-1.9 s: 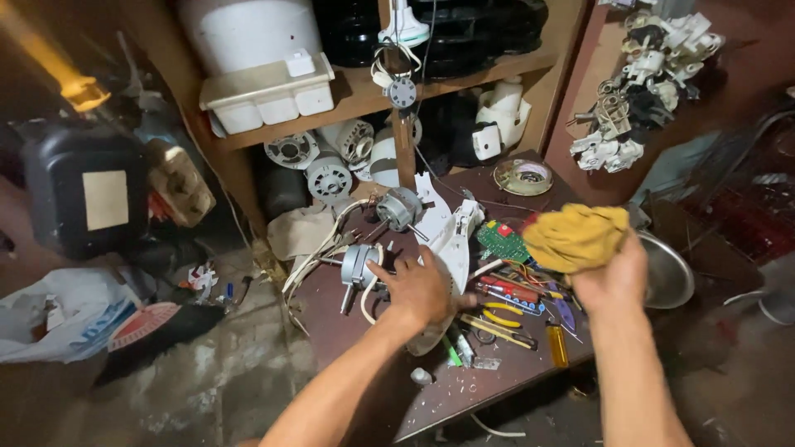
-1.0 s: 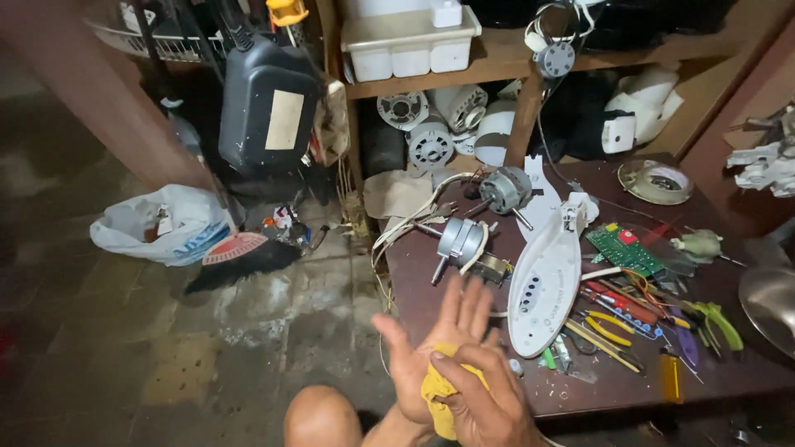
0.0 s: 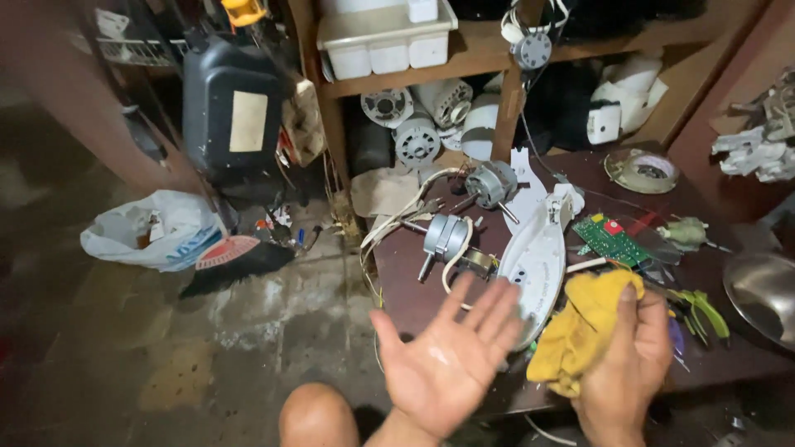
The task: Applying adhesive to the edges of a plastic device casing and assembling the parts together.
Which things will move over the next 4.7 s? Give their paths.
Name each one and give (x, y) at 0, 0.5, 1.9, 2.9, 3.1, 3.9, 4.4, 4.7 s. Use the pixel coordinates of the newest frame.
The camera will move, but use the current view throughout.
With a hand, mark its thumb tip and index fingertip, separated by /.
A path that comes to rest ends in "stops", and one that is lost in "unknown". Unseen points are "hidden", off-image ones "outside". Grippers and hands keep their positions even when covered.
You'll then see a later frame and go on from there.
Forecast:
yellow cloth: (581, 325) (465, 394) (677, 366) (519, 368) (501, 366) (490, 430) (510, 418) (635, 299)
left hand: (366, 308)/(470, 275) (457, 376)/(440, 298) (473, 308)/(513, 302) (407, 333)/(487, 273) (406, 321)/(500, 286) (375, 299)/(477, 259) (372, 294)/(467, 254) (451, 282)/(465, 285)
right hand: (622, 291)/(611, 292) (474, 375)/(460, 361) (693, 310)/(652, 314) (488, 391)/(490, 369) (480, 391)/(479, 373) (476, 436)/(447, 367) (490, 427)/(470, 371) (618, 300)/(625, 284)

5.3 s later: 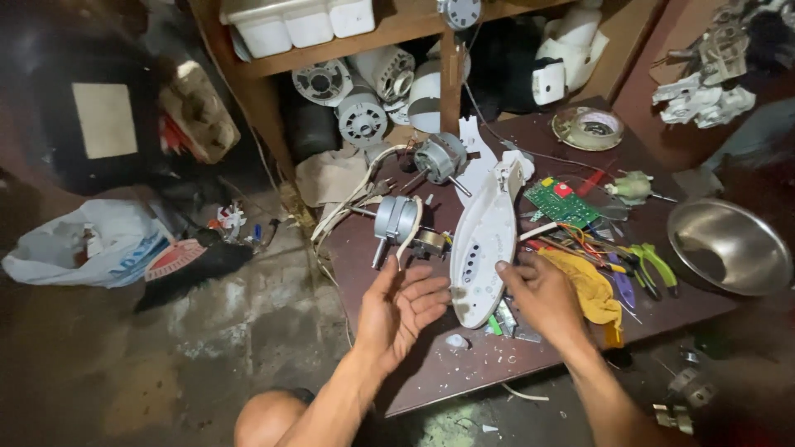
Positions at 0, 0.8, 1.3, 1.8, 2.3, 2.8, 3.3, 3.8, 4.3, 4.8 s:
white plastic fan casing with blue panel: (486, 242) (493, 236) (506, 226) (500, 243) (506, 218) (518, 217) (513, 217) (516, 218) (503, 239) (449, 262)
left hand: (393, 259)/(432, 271) (350, 262)/(423, 258) (429, 306)/(433, 262) (438, 348)/(441, 274) (459, 360)/(451, 274) (444, 340)/(441, 270) (442, 338)/(439, 269) (436, 334)/(438, 271) (432, 341)/(440, 266) (423, 344)/(430, 263)
right hand: (502, 267)/(515, 260) (516, 255)/(513, 250) (534, 283)/(523, 249) (531, 317)/(517, 274) (527, 315)/(523, 269) (520, 315)/(525, 259) (518, 309)/(523, 257) (515, 313)/(520, 268) (520, 318)/(516, 268) (490, 351)/(480, 314)

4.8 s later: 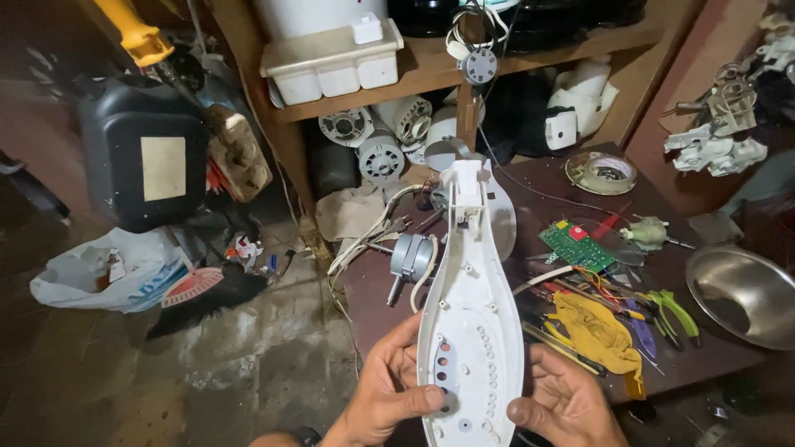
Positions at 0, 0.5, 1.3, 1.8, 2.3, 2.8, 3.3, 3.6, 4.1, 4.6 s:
white plastic fan casing with blue panel: (471, 317) (457, 333) (465, 335) (461, 312) (424, 347) (436, 353) (414, 350) (406, 349) (423, 325) (395, 360)
left hand: (440, 393)/(447, 308) (425, 369)/(446, 323) (436, 377)/(457, 324) (422, 381)/(429, 296) (400, 338)/(443, 316) (389, 333)/(467, 320) (356, 321)/(432, 297) (341, 319)/(391, 275) (444, 378)/(421, 307) (346, 336)/(405, 314)
right hand: (507, 403)/(496, 362) (499, 419)/(492, 373) (518, 420)/(486, 360) (508, 428)/(506, 357) (464, 435)/(460, 411) (468, 419)/(458, 381) (476, 404)/(469, 381) (507, 409)/(500, 357) (484, 416)/(523, 369) outside

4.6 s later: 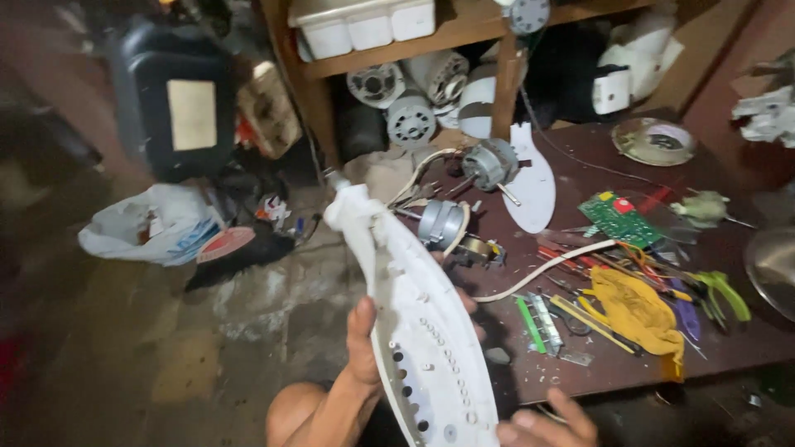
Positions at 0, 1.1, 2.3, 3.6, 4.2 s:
white plastic fan casing with blue panel: (420, 325) (415, 318) (495, 326) stops
small translucent glue bottle: (498, 356) (508, 340) (525, 332) (517, 337) (522, 344)
left hand: (372, 298)/(432, 280) (399, 248)/(463, 283) (523, 256)/(553, 274) (525, 260)/(555, 280) (519, 260)/(535, 265)
right hand: outside/(497, 433) (506, 357)/(506, 342) (545, 350)/(549, 325) (537, 348)/(531, 329) (542, 354)/(543, 337)

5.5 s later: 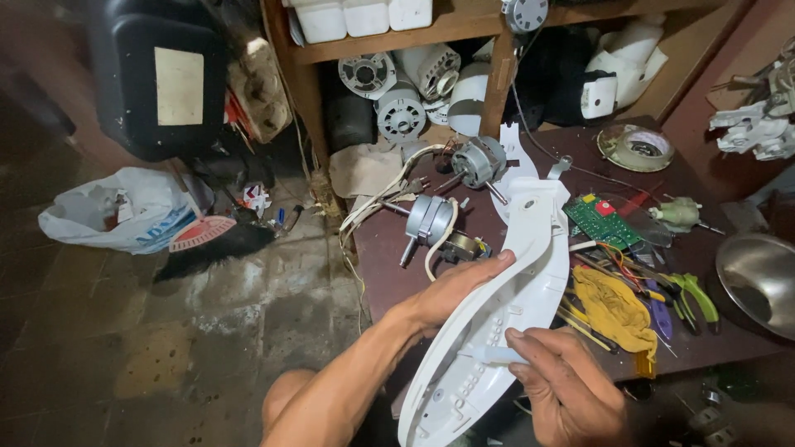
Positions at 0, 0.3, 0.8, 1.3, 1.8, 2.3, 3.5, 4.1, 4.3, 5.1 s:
white plastic fan casing with blue panel: (494, 317) (494, 317) (495, 314) (493, 306) (497, 302) (499, 301) (478, 279) (437, 256) (432, 253) (421, 249)
small translucent glue bottle: (497, 355) (496, 357) (510, 358) (499, 369) (488, 378) (484, 384) (586, 329) (524, 370) (519, 368) (522, 353)
left hand: (509, 254)/(526, 273) (509, 256)/(524, 267) (506, 255)/(523, 269) (491, 246)/(519, 268) (486, 246)/(512, 281) (488, 248)/(505, 291) (443, 240)/(494, 261) (414, 235)/(451, 196) (418, 244)/(445, 196) (364, 223)/(427, 191)
right hand: (517, 357)/(511, 332) (515, 354)/(510, 333) (530, 364)/(527, 339) (514, 370)/(509, 347) (506, 377)/(496, 356) (498, 387)/(486, 364) (600, 344)/(602, 321) (523, 378)/(534, 357) (519, 378)/(530, 357) (532, 361)/(534, 340)

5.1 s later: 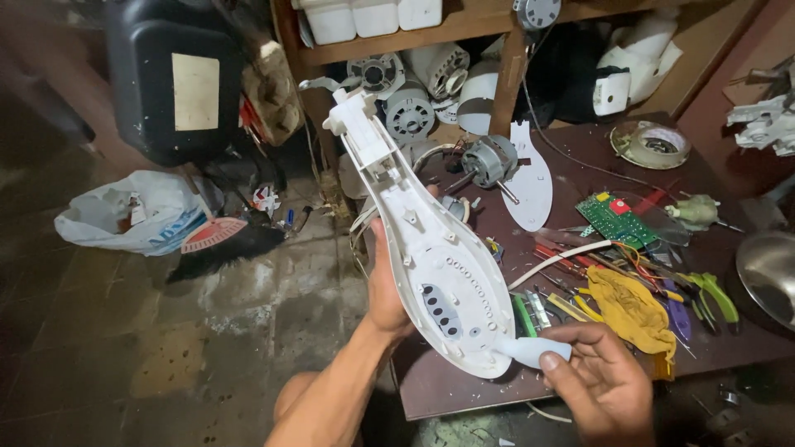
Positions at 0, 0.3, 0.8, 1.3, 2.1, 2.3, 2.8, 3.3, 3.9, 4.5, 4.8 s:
white plastic fan casing with blue panel: (432, 248) (428, 247) (432, 249) (432, 250) (467, 294) (475, 309) (451, 315) (440, 337) stops
small translucent glue bottle: (535, 353) (518, 358) (515, 364) (513, 367) (544, 360) (546, 362) (560, 313) (487, 333) (480, 322) stops
left hand: (375, 223)/(438, 190) (375, 233)/(440, 195) (376, 235)/(440, 198) (378, 237)/(444, 199) (420, 237)/(449, 271) (427, 239)/(459, 268) (423, 240)/(457, 266) (436, 249)/(462, 269) (448, 250)/(468, 276) stops
right hand: (546, 361)/(548, 339) (523, 366)/(527, 349) (519, 371)/(524, 354) (514, 374)/(519, 358) (549, 364)/(558, 349) (551, 362)/(558, 350) (562, 341)/(563, 304) (510, 353)/(510, 331) (501, 338)/(494, 321) (512, 337)/(496, 322) (515, 337)/(495, 322)

